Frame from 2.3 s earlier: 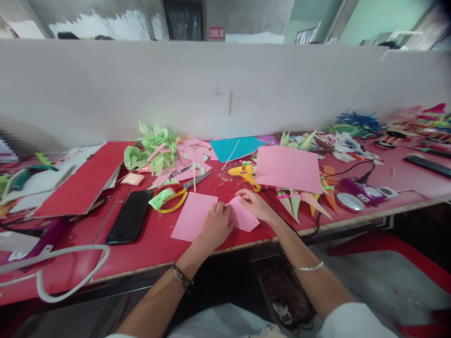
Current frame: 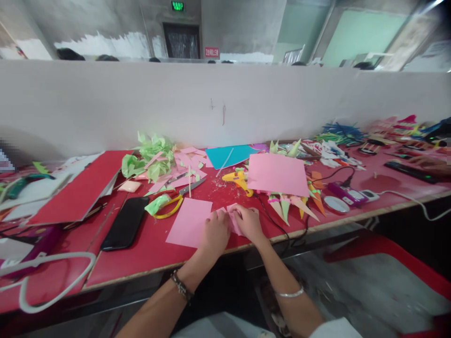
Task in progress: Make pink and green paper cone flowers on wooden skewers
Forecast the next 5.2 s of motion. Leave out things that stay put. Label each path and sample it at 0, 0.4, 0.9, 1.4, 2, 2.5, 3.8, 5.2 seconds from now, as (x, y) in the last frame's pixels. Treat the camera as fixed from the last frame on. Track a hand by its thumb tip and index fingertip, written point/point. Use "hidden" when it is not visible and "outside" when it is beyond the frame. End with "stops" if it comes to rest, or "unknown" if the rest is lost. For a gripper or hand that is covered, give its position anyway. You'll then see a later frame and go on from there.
folded pink paper triangle: (224, 214) (220, 213) (221, 215) (223, 217) (223, 217) (225, 218) (224, 219) (233, 233)
pink paper strip: (235, 220) (235, 220) (240, 217) (241, 216) (245, 218) (254, 219) (199, 196) hidden
left hand: (228, 226)/(228, 216) (228, 225)/(229, 215) (235, 235)/(235, 217) (241, 254)/(236, 221) (233, 262)/(236, 221) (233, 262)/(237, 222) (194, 200)/(192, 201) (226, 248)/(234, 235)
right hand: (235, 211)/(230, 212) (237, 212)/(231, 213) (240, 219)/(236, 213) (244, 220)/(237, 219) (250, 223)/(242, 223) (258, 225)/(250, 224) (227, 228)/(229, 208) (242, 224)/(236, 227)

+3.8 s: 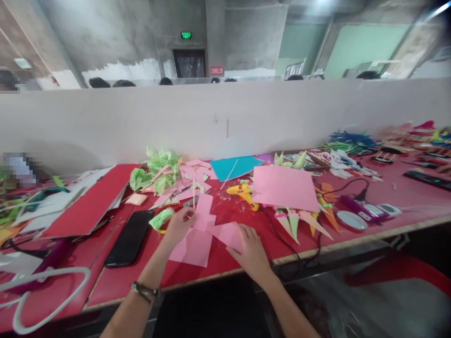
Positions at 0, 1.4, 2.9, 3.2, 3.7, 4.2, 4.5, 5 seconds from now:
folded pink paper triangle: (228, 235) (238, 252) (228, 241) stops
left hand: (197, 215)/(196, 216) (230, 268)/(239, 254) (215, 244)/(211, 252) (214, 242)/(211, 252) (212, 243)/(209, 250) (209, 251)/(222, 243) (211, 254)/(226, 235) (207, 254)/(224, 234)
right hand: (232, 245)/(233, 224) (247, 241)/(241, 246) (242, 238)/(245, 246) (242, 237)/(245, 245) (241, 235)/(243, 242) (241, 235)/(242, 242) (241, 234)/(242, 241) (241, 234)/(239, 233)

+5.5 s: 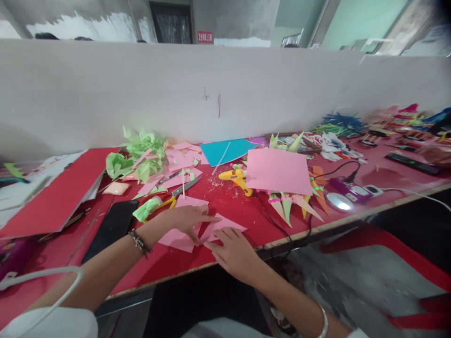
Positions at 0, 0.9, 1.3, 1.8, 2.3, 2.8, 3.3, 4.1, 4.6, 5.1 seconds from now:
folded pink paper triangle: (221, 227) (221, 231) (220, 229) (233, 237) (224, 241) (219, 233) (216, 240) (203, 238) (202, 242) (206, 246)
left hand: (198, 244)/(217, 219) (198, 246)/(217, 219) (200, 251)/(219, 217) (232, 260)/(239, 234) (221, 226)/(219, 233) (183, 219)/(183, 225) (203, 229)/(200, 241) (188, 228)/(184, 241) (189, 232)/(187, 242) (194, 234)/(193, 241)
right hand: (215, 250)/(206, 244) (252, 239)/(243, 235) (242, 246)/(233, 229) (246, 249)/(240, 252) (230, 226)/(229, 234) (236, 219)/(236, 229) (226, 224)/(222, 227) (246, 220)/(242, 224) (230, 227)/(229, 235) (218, 235)/(212, 230)

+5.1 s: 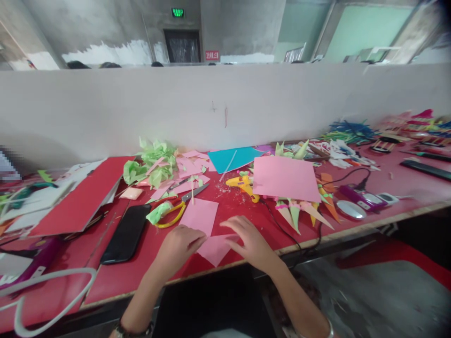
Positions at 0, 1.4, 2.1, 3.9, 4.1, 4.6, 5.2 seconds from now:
folded pink paper triangle: (215, 249) (214, 234) (212, 235) (217, 247) (213, 237) (212, 224) (213, 222)
left hand: (204, 237)/(202, 244) (209, 239)/(213, 221) (207, 233)/(212, 221) (203, 237)/(208, 242) (199, 232)/(209, 243) (209, 229)/(208, 238) (210, 229)/(208, 240)
right hand: (226, 238)/(221, 233) (225, 228)/(227, 238) (215, 251)/(212, 230) (239, 239)/(227, 230) (232, 234)/(231, 238) (226, 225)/(230, 231) (217, 229)/(216, 236)

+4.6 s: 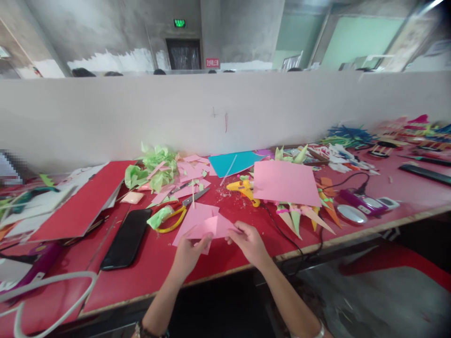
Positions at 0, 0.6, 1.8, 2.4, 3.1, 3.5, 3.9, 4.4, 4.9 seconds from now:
folded pink paper triangle: (214, 228) (214, 226) (217, 228) (216, 233) (210, 232) (212, 236) (212, 238) (210, 233) (216, 242)
left hand: (211, 234)/(209, 243) (211, 233)/(209, 245) (215, 233)/(212, 240) (216, 243)/(219, 236) (214, 233)/(215, 237) (215, 236)/(215, 245) (216, 239)/(218, 243) (212, 232)/(211, 243) (218, 242)/(210, 257)
right hand: (228, 230)/(231, 236) (219, 234)/(217, 241) (218, 236)/(216, 241) (217, 238)/(213, 233) (221, 232)/(219, 226) (222, 232)/(219, 231) (221, 235)/(219, 236) (221, 234)/(223, 241) (220, 236)/(224, 246)

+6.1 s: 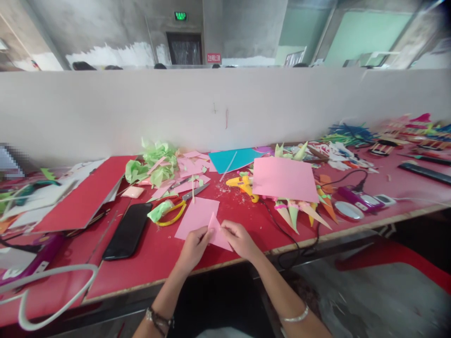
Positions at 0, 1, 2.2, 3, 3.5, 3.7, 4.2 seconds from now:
left hand: (214, 231)/(207, 243) (208, 229)/(210, 238) (215, 232)/(208, 251) (211, 229)/(213, 247) (213, 232)/(214, 246) (214, 234)/(218, 248) (221, 238)/(218, 253)
right hand: (221, 229)/(226, 238) (217, 242)/(210, 230) (224, 228)/(224, 221) (219, 235)/(217, 238) (219, 237)/(215, 234) (219, 236)/(219, 239) (219, 233)/(225, 238)

